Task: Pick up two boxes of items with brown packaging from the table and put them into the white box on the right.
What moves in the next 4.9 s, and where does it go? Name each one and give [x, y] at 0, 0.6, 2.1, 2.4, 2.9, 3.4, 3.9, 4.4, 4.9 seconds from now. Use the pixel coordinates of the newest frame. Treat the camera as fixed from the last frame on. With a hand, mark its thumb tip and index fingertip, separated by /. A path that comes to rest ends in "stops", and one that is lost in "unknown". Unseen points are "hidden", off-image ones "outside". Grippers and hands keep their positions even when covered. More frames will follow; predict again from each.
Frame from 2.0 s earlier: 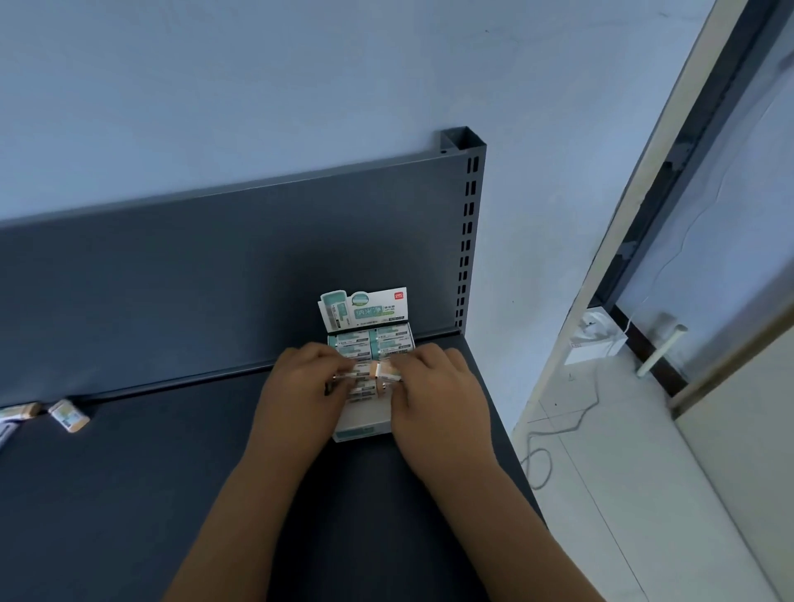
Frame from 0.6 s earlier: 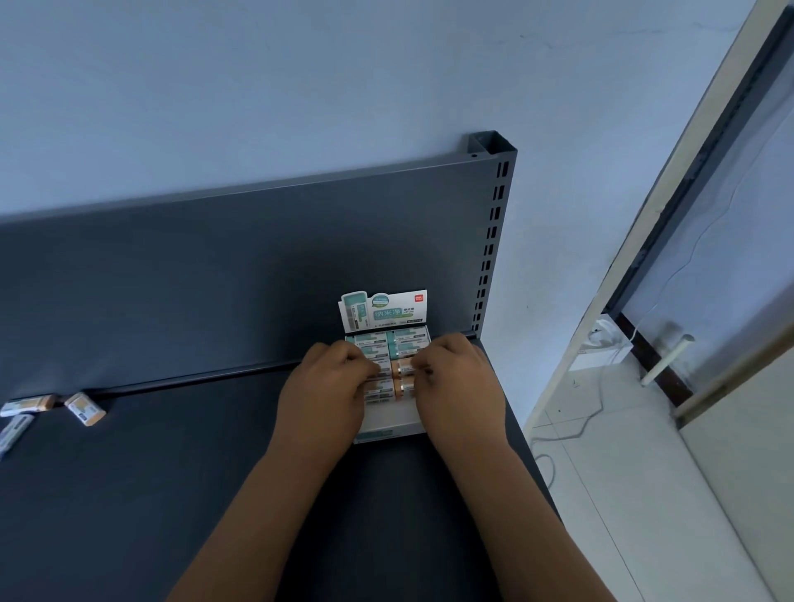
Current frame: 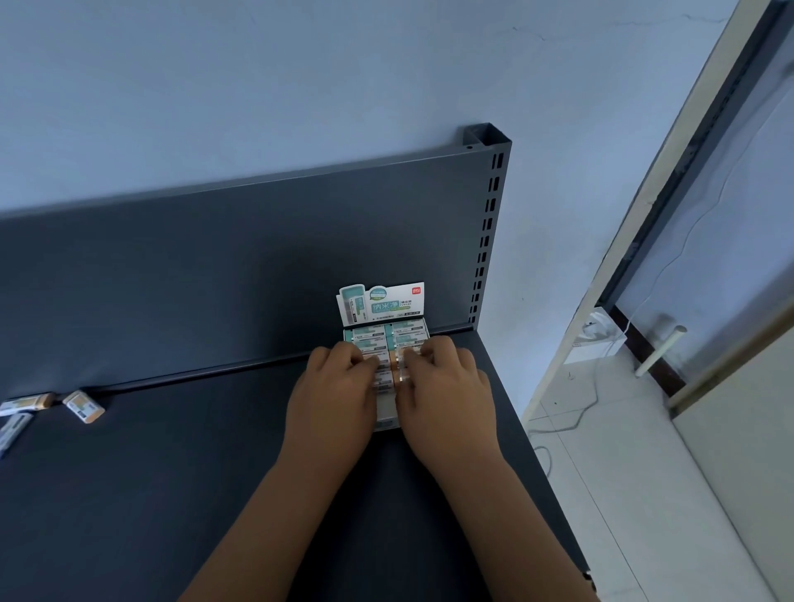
small brown-and-white eraser box: [25, 403] [25, 403] [25, 403] outside outside outside outside outside outside
small brown-and-white eraser box: [83, 406] [83, 406] [83, 406] [58, 412] [14, 450] [17, 452] [20, 454] [24, 467] [34, 471]
left hand: [360, 381]/[368, 368] [337, 388]/[310, 345] outside outside outside outside outside outside outside
right hand: [406, 380]/[410, 363] [361, 369]/[370, 357] [2, 454]/[41, 409] outside/[30, 413] outside outside outside outside outside/[8, 482]

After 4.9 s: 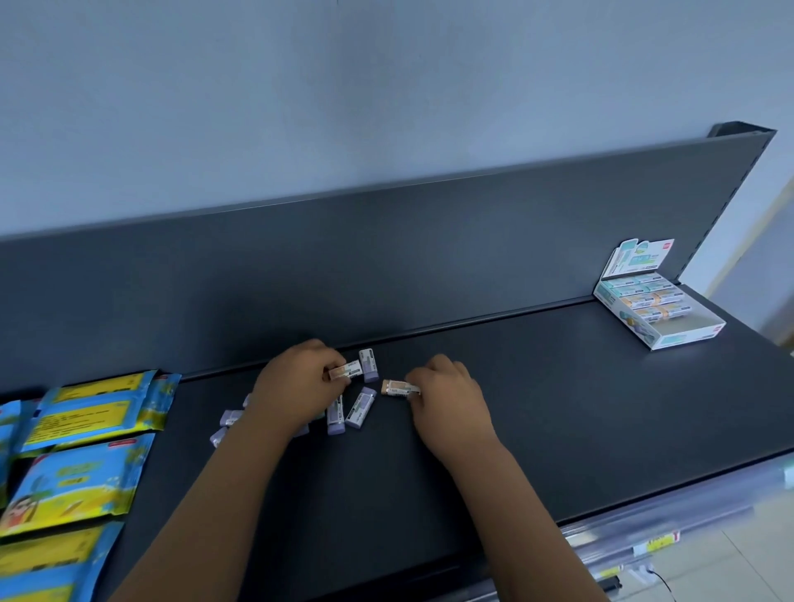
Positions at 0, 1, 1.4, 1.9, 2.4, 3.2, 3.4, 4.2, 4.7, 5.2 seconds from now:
small brown-and-white eraser box: [345, 370] [367, 378] [475, 353] [538, 354] [584, 343] [644, 304] [639, 305] [635, 313] stops
small brown-and-white eraser box: [399, 389] [426, 365] [519, 348] [581, 350] [626, 323] [688, 281] [685, 286] [678, 298] [678, 301] [672, 303]
left hand: [345, 380]/[345, 374] [367, 392]/[369, 375] [481, 363]/[483, 352] [547, 365]/[545, 331] [596, 352]/[598, 336] [661, 306]/[656, 290] [658, 308]/[652, 293] [652, 316]/[650, 300] [655, 316]/[655, 304] [650, 315]/[657, 313]
right hand: [419, 391]/[410, 388] [447, 378]/[435, 361] [538, 356]/[527, 338] [600, 354]/[586, 341] [648, 325]/[634, 315] [709, 278]/[689, 270] [705, 280]/[688, 275] [698, 294]/[679, 284] [698, 298]/[689, 294] [689, 300]/[686, 300]

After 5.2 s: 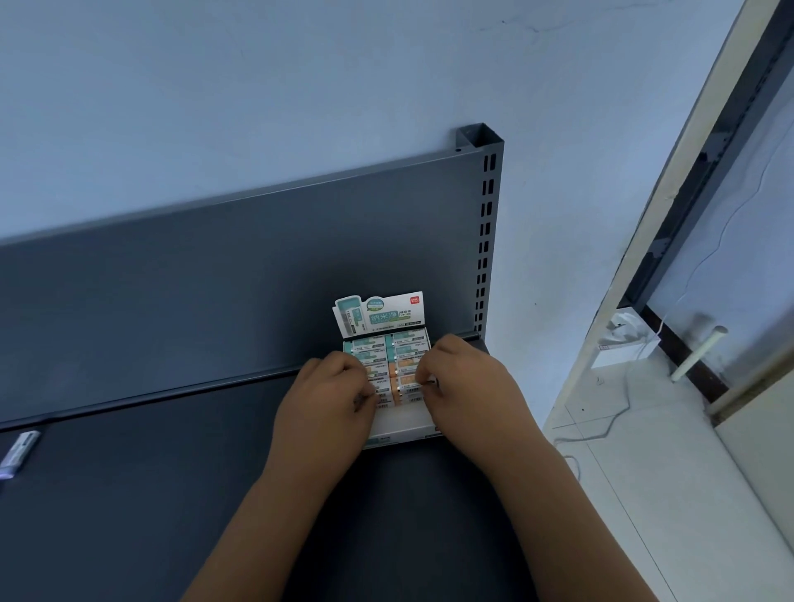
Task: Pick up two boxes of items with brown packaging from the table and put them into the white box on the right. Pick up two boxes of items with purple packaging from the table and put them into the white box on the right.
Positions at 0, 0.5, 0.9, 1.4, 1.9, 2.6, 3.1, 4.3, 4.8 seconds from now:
left hand: [367, 400]/[364, 401] [366, 399]/[365, 401] [364, 399]/[361, 370] [233, 439]/[219, 407] [169, 496]/[167, 458] [88, 509]/[91, 471] outside outside outside
right hand: [423, 381]/[420, 380] [424, 381]/[420, 377] [402, 384]/[409, 367] [247, 423]/[281, 383] [166, 495]/[238, 425] [88, 510]/[161, 443] outside outside outside

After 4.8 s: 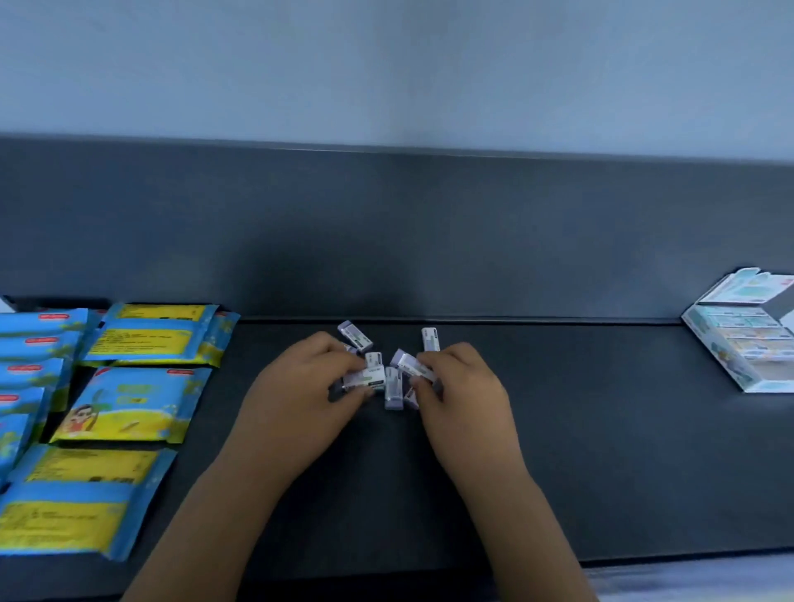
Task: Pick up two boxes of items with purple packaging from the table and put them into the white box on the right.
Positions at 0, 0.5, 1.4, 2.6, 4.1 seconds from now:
small purple-and-white eraser box: [363, 377] [656, 416] [763, 389] outside [781, 365]
small purple-and-white eraser box: [413, 366] [643, 399] [757, 372] [793, 357] [791, 367]
left hand: [367, 391]/[366, 366] [617, 422]/[615, 400] [725, 396]/[723, 380] outside/[792, 367] outside/[758, 381]
right hand: [420, 379]/[416, 373] [669, 416]/[661, 394] [787, 389]/[777, 371] outside outside

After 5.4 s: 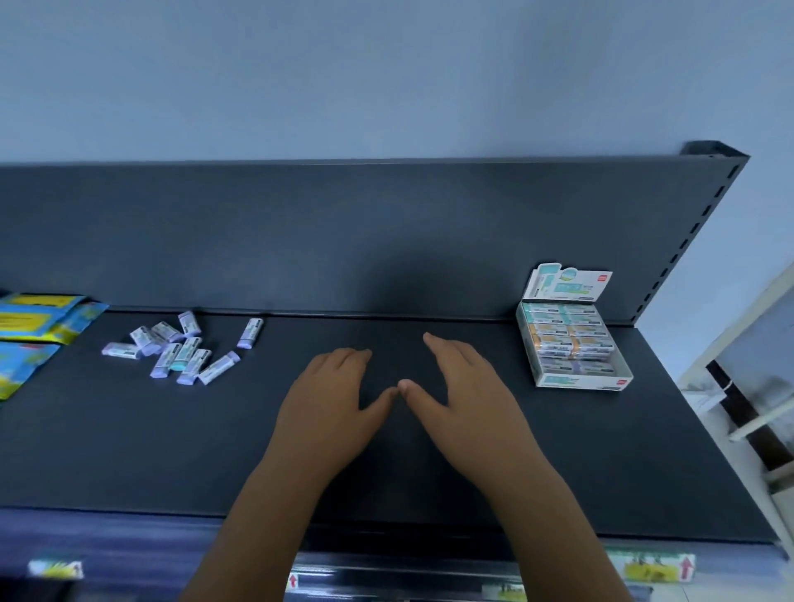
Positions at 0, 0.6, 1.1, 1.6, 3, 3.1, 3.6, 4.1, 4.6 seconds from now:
small purple-and-white eraser box: [122, 351] [122, 351] [122, 351] [122, 351] [114, 368] [111, 367] [128, 366] [273, 379] [321, 385]
small purple-and-white eraser box: [165, 360] [165, 360] [165, 360] [165, 360] [149, 386] [150, 388] [204, 367] [323, 378] [377, 385]
left hand: [395, 386]/[369, 344] [369, 394]/[346, 346] [190, 374]/[191, 337] [116, 384]/[129, 349] [106, 382]/[113, 356] [108, 379]/[114, 355] [124, 377]/[132, 354] [270, 391]/[278, 367] [321, 396]/[329, 371]
right hand: [405, 378]/[428, 325] [392, 371]/[413, 334] [203, 368]/[234, 335] [142, 386]/[167, 364] [141, 394]/[144, 382] [143, 393]/[145, 385] [193, 377]/[192, 360] [323, 389]/[322, 372] [378, 399]/[377, 385]

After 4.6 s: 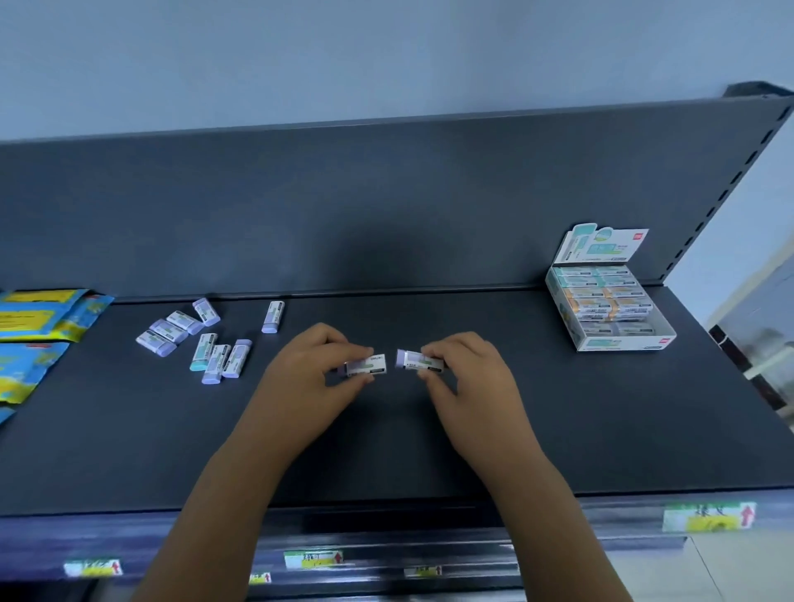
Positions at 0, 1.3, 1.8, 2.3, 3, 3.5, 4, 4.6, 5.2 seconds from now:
small purple-and-white eraser box: [365, 365] [607, 319] [607, 326] [608, 328] [617, 328] [616, 329] [616, 331] [619, 331] hidden
small purple-and-white eraser box: [419, 361] [660, 315] [650, 320] [649, 322] [649, 328] [652, 327] [661, 326] [653, 328] [681, 326]
left hand: [366, 376]/[373, 350] [617, 327]/[612, 301] [600, 330]/[611, 317] [609, 334]/[609, 321] [624, 345]/[614, 329] [623, 345]/[609, 333] [627, 342]/[610, 336] [627, 353]/[613, 322] [556, 336]/[514, 303]
right hand: [426, 375]/[424, 360] [676, 324]/[672, 308] [662, 326]/[652, 311] [661, 325]/[647, 310] [663, 326]/[641, 317] [651, 323]/[649, 338] [656, 330]/[639, 320] [663, 324]/[644, 324] [575, 328]/[584, 293]

